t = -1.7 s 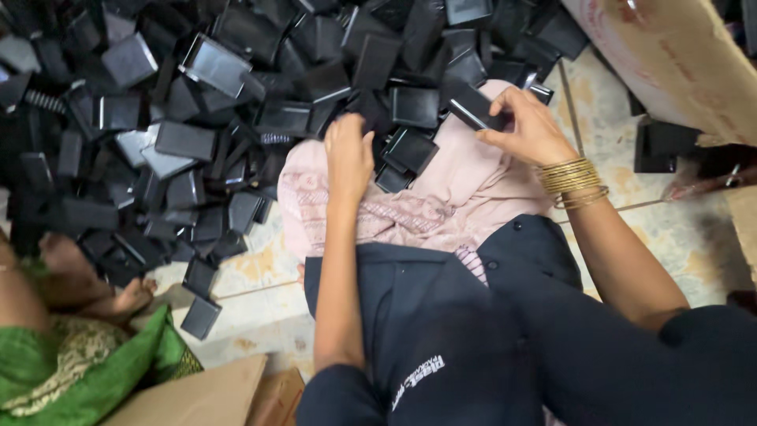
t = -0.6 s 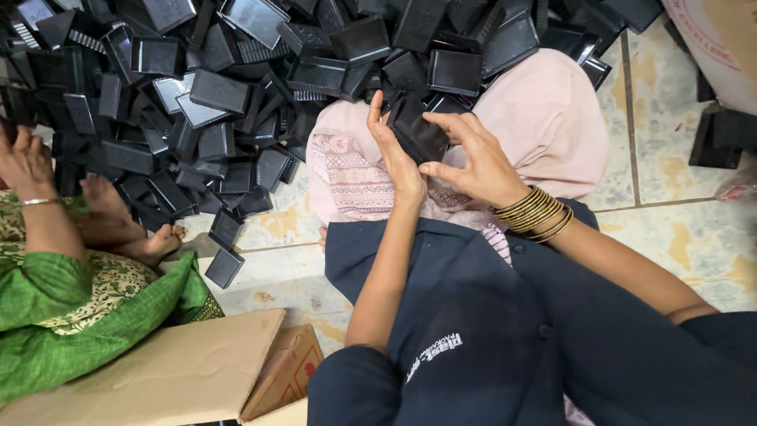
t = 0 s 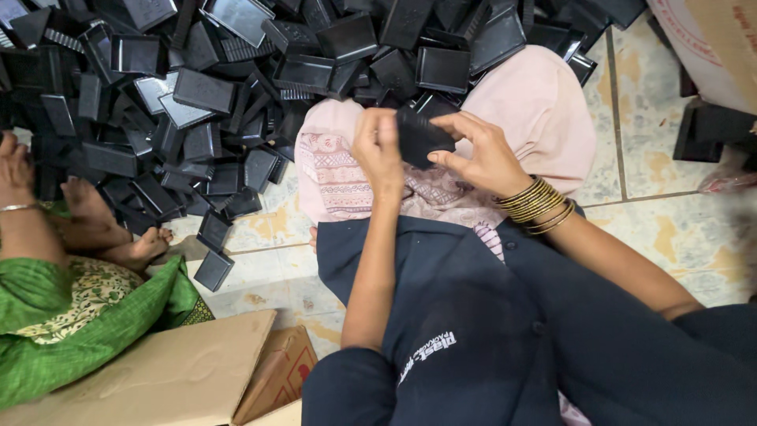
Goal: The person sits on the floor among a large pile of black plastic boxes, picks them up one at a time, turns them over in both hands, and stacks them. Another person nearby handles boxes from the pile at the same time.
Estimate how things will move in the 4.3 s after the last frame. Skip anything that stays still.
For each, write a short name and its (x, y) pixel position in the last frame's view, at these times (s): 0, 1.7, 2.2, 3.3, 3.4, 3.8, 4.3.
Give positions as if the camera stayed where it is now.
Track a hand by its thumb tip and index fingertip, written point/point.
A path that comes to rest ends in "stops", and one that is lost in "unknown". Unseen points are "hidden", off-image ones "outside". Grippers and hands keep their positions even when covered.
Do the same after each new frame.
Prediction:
black plastic box half: hidden (322, 138) (388, 113) (411, 109) (410, 116) (415, 118) (422, 128)
black ribbed plastic box half: hidden hidden outside (429, 109) (425, 103) (421, 118) (428, 129)
left hand: (388, 112)/(392, 113) (305, 142)/(288, 119) (365, 109)/(370, 90) (406, 117)/(392, 81) (407, 118)/(390, 81) (408, 119)/(393, 84) (390, 115)/(394, 119)

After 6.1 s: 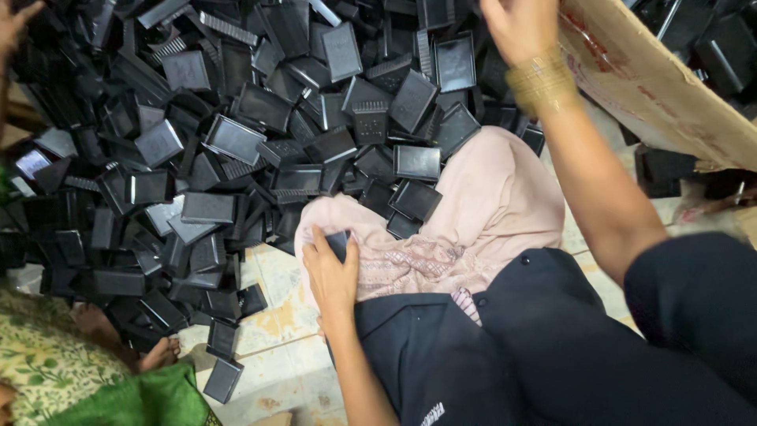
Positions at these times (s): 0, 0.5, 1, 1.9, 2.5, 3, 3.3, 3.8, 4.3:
black plastic box half: (335, 246) (352, 191) (416, 208) (422, 216) hidden hidden hidden hidden hidden
glossy black plastic box half: hidden (484, 167) (430, 195) (429, 217) hidden hidden hidden hidden hidden
black plastic box half: (455, 128) (455, 128) (455, 128) (455, 128) (455, 128) (454, 148) (465, 194) (493, 195) (485, 188)
black plastic box half: hidden hidden hidden hidden hidden (452, 117) (440, 165) (416, 183) (445, 224)
left hand: (353, 240)/(311, 222) (359, 193)/(343, 173) (400, 194)/(401, 168) (422, 195)/(409, 208) (398, 186)/(409, 183) (402, 188)/(407, 187) (411, 188)/(414, 176) (399, 188)/(398, 177) (436, 199)/(424, 194)
right hand: (493, 1)/outside (493, 192)/(503, 159) (438, 225)/(433, 178) (441, 231)/(440, 211) (509, 112)/(499, 92) (459, 133)/(461, 118) (470, 169)/(455, 159) (493, 175)/(483, 162) (488, 223)/(502, 189)

